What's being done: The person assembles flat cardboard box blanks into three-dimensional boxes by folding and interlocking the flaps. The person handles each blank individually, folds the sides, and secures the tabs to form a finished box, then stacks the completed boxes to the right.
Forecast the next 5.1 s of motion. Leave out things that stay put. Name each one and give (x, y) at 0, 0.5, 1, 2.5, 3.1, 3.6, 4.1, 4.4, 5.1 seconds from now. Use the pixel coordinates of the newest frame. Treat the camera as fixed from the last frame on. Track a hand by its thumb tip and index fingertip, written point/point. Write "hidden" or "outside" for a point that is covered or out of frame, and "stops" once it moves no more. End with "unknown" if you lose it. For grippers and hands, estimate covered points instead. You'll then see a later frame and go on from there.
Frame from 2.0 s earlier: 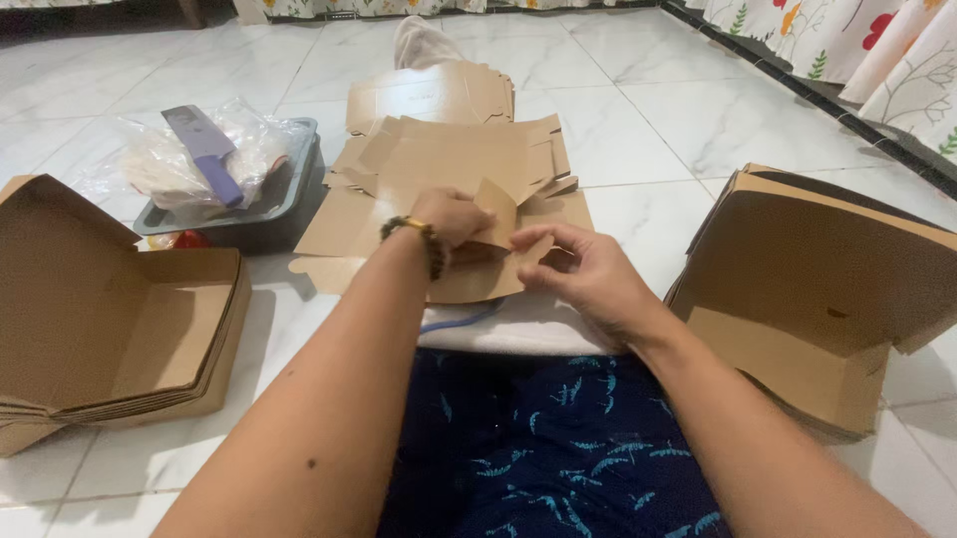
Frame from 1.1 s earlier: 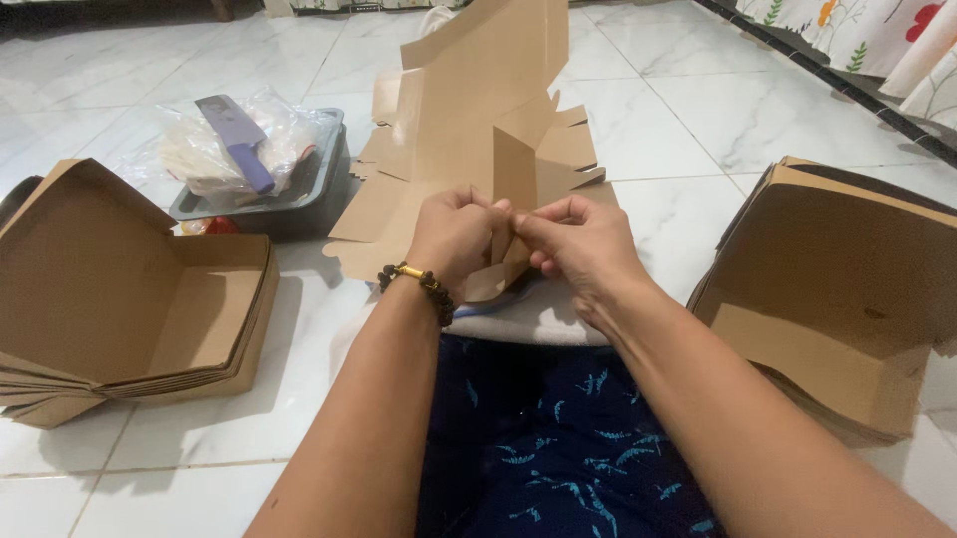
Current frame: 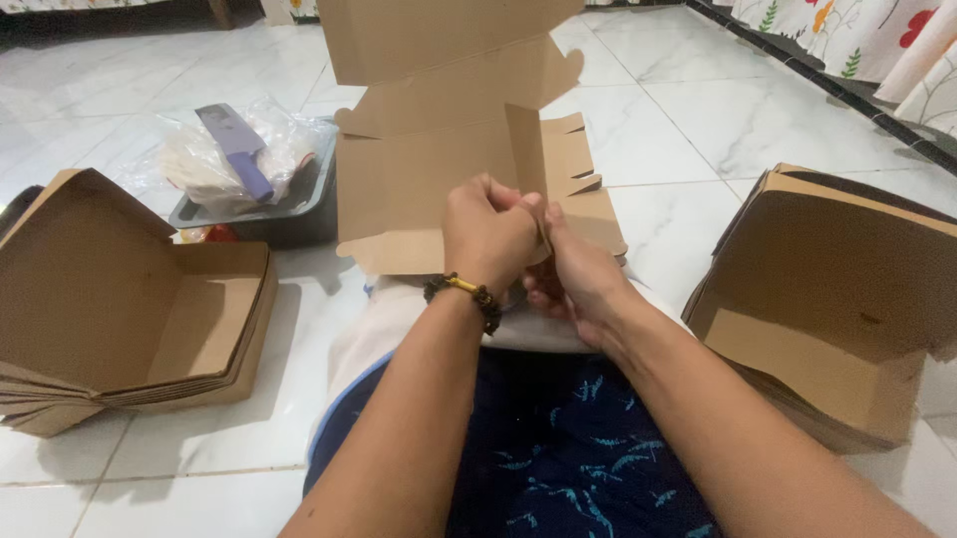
brown cardboard clamshell box: (452, 134) (453, 118) (467, 116) (475, 131) (513, 141) (539, 151) (534, 147) (528, 142) (483, 156)
left hand: (537, 198)/(520, 212) (549, 176)/(535, 190) (518, 183)/(502, 184) (510, 176)/(501, 188) (530, 213)/(523, 175) (540, 191)/(536, 184) (534, 192)/(535, 180) (533, 186)/(530, 179) (496, 197)/(507, 176)
right hand: (555, 207)/(530, 253) (552, 212)/(535, 216) (540, 230)/(514, 234) (554, 206)/(541, 227) (611, 170)/(576, 201) (587, 180)/(606, 169) (560, 191)/(593, 164) (557, 194)/(588, 177) (543, 189)/(545, 195)

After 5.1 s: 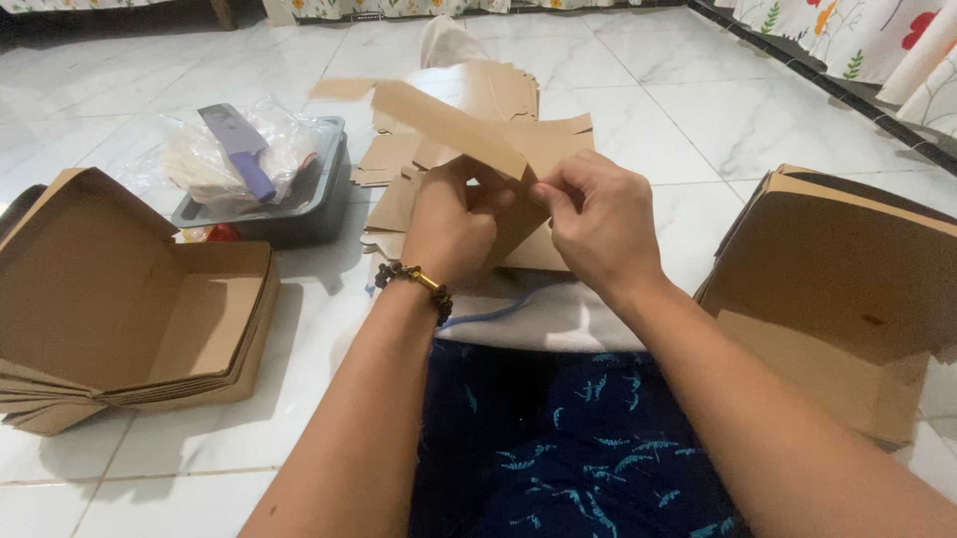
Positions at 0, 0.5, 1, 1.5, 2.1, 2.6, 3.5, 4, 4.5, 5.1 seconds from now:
brown cardboard clamshell box: (481, 157) (484, 151) (498, 138) (473, 122) (449, 204) (459, 164) (468, 163) (494, 162) (494, 162) (488, 168)
left hand: (494, 198)/(505, 176) (507, 186)/(510, 174) (459, 182)/(472, 182) (443, 201)/(430, 184) (581, 189)/(535, 169) (472, 153)/(473, 155) (471, 193)/(465, 172) (513, 211)/(507, 191) (515, 192)/(515, 185) (507, 177)/(516, 187)
right hand: (542, 190)/(543, 195) (532, 194)/(531, 200) (564, 184)/(558, 200) (566, 206)/(584, 172) (506, 220)/(521, 149) (520, 236)/(533, 189) (522, 206)/(533, 203) (539, 199)/(564, 206) (549, 190)/(549, 192) (564, 188)/(538, 248)

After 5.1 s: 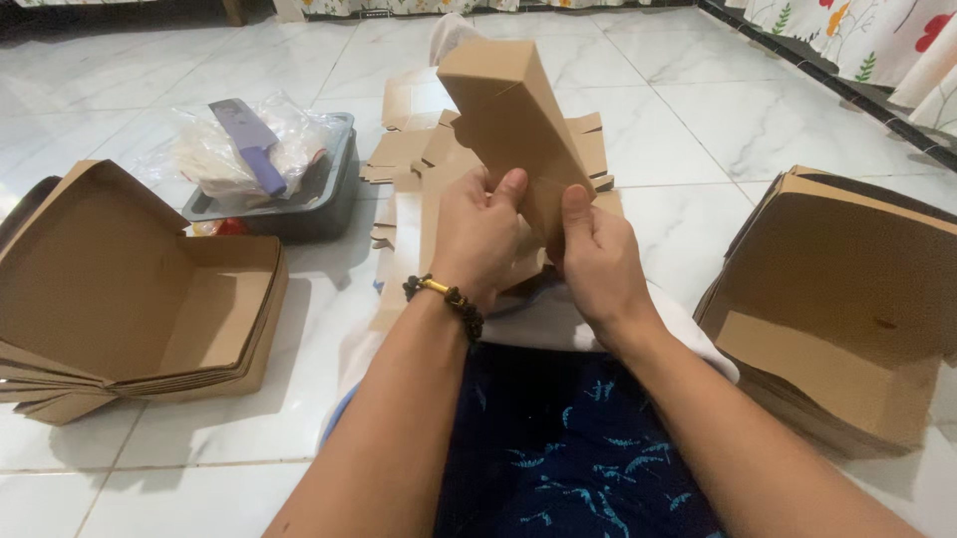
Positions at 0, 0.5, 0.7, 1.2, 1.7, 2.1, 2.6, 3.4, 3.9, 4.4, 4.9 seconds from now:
brown cardboard clamshell box: (501, 164) (505, 180) (505, 178) (436, 174) (464, 160) (477, 162) (455, 208) (461, 201) (467, 202) (461, 207) (493, 188)
left hand: (520, 174)/(529, 184) (541, 179)/(547, 179) (554, 174)/(552, 166) (505, 237)/(528, 214) (539, 254)/(555, 255) (521, 233)/(527, 219) (521, 212)/(511, 204) (522, 219)/(506, 219) (514, 218)/(500, 188) (520, 219)/(510, 211) (496, 304)/(493, 247)
right hand: (578, 186)/(549, 246) (614, 178)/(557, 207) (613, 176)/(560, 203) (600, 151)/(579, 193) (599, 234)/(580, 244) (615, 208)/(581, 207) (535, 202)/(554, 163) (546, 186)/(564, 167) (557, 170)/(548, 136) (544, 188)/(539, 191) (582, 148)/(568, 151)

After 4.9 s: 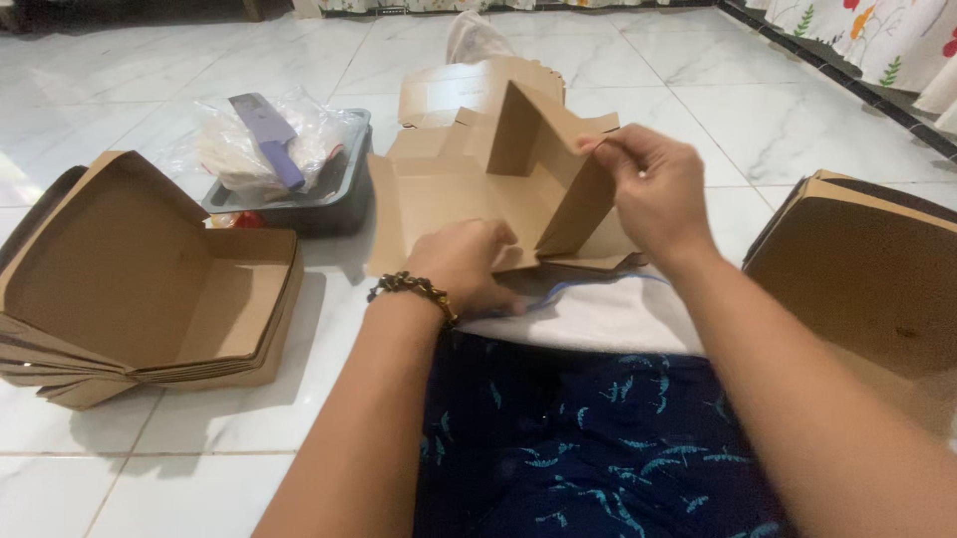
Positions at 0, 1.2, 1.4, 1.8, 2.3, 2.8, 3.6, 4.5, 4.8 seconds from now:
brown cardboard clamshell box: (505, 187) (510, 171) (497, 158) (492, 138) (485, 127) (474, 129) (484, 132) (450, 188) (469, 196)
left hand: (507, 304)/(505, 246) (551, 247)/(551, 245) (537, 230)/(532, 237) (536, 225)/(530, 230) (537, 231)/(536, 237) (540, 248)/(545, 241) (565, 223)/(569, 221) (580, 205)/(570, 216) (573, 295)/(580, 255)
right hand: (597, 147)/(582, 150) (585, 228)/(566, 233) (577, 230)/(568, 230) (555, 225)/(552, 233) (549, 234)/(550, 242) (583, 253)/(569, 241) (570, 222)/(583, 209) (584, 218)/(576, 220) (602, 222)/(599, 223)

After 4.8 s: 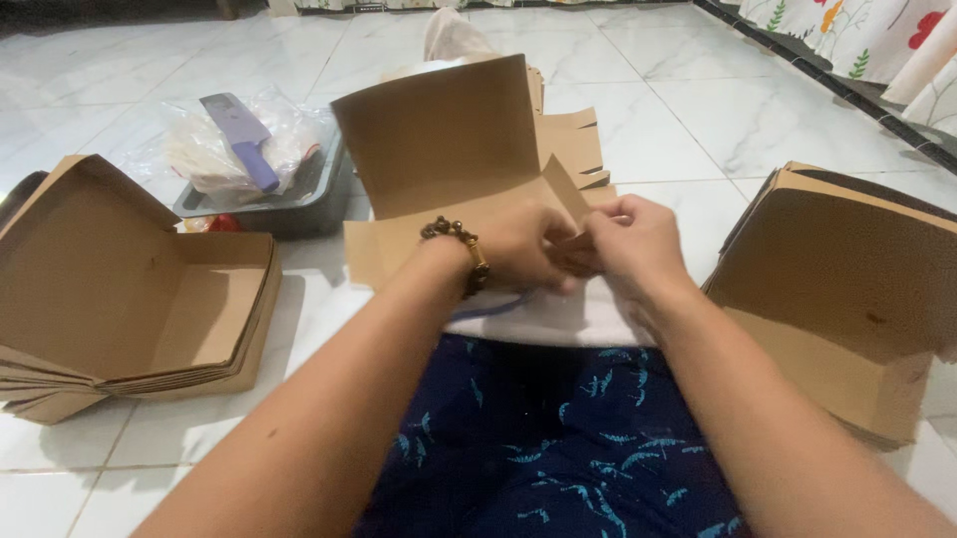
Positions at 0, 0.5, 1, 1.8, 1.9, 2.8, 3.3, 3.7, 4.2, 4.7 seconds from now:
brown cardboard clamshell box: (456, 191) (505, 158) (483, 135) (447, 126) (446, 127) (453, 137) (453, 136) (460, 127) (514, 155) (497, 150)
left hand: (561, 290)/(567, 249) (487, 231)/(490, 221) (581, 157)/(570, 159) (545, 130)/(552, 118) (549, 135)/(548, 124) (554, 137)/(550, 134) (543, 154)/(539, 147) (554, 148)/(556, 146) (531, 131)/(538, 134) (529, 137)/(537, 134)
right hand: (589, 217)/(586, 217) (628, 171)/(656, 165) (544, 215)/(555, 175) (577, 144)/(572, 149) (580, 134)/(578, 137) (576, 134)/(582, 139) (566, 155)/(572, 143) (560, 166)/(569, 160) (553, 160)/(552, 124) (535, 167)/(536, 116)

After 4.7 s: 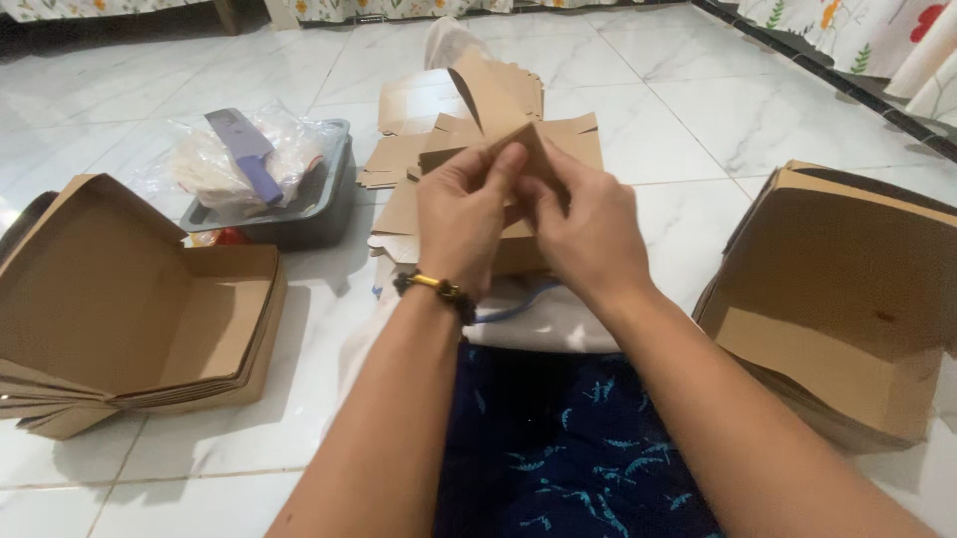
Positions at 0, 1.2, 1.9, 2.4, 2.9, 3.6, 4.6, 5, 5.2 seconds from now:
brown cardboard clamshell box: (490, 161) (444, 170) (410, 218) (492, 226) (491, 237) (536, 138) (431, 171) (404, 192) (438, 233)
left hand: (522, 148)/(531, 145) (507, 151)/(507, 155) (517, 143)/(527, 139) (269, 61)/(319, 79) (356, 197)/(383, 209) (276, 168)/(356, 189) (335, 148)/(418, 149) (214, 108)/(287, 92) (270, 155)/(349, 140)
right hand: (529, 178)/(529, 128) (531, 204)/(523, 192) (537, 169)/(529, 170) (590, 153)/(582, 141) (626, 123)/(558, 151) (665, 121)/(647, 106) (527, 208)/(519, 200) (506, 168)/(495, 155) (488, 162)/(504, 193)

